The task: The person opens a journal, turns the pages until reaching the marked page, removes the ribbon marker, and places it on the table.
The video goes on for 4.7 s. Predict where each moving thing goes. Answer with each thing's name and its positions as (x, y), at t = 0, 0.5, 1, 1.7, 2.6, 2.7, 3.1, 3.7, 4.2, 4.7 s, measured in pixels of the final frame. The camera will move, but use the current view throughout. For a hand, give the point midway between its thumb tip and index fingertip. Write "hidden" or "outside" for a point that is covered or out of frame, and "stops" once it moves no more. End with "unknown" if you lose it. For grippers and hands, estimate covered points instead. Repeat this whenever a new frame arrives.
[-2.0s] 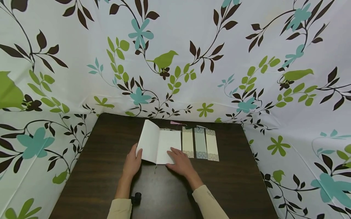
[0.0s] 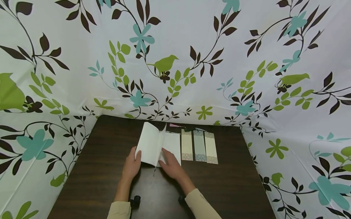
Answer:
right hand: (157, 156) (151, 163) (157, 162) (162, 163) (164, 167) (165, 167) (166, 167) (166, 164) (164, 166) (167, 167)

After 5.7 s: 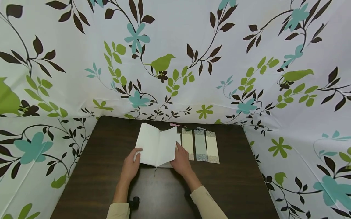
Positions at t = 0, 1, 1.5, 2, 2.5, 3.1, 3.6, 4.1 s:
right hand: (168, 152) (161, 163) (165, 162) (169, 159) (165, 151) (147, 157) (166, 147) (165, 147)

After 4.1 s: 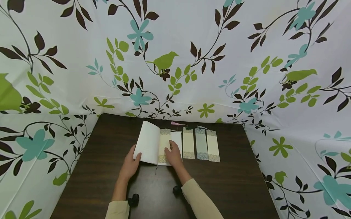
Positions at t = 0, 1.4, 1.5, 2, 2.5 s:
cream bookmark with patterned ends and tassel: (164, 147) (201, 138) (205, 139) (223, 147) (225, 147)
right hand: (166, 145) (206, 141) (211, 142) (230, 150) (233, 152)

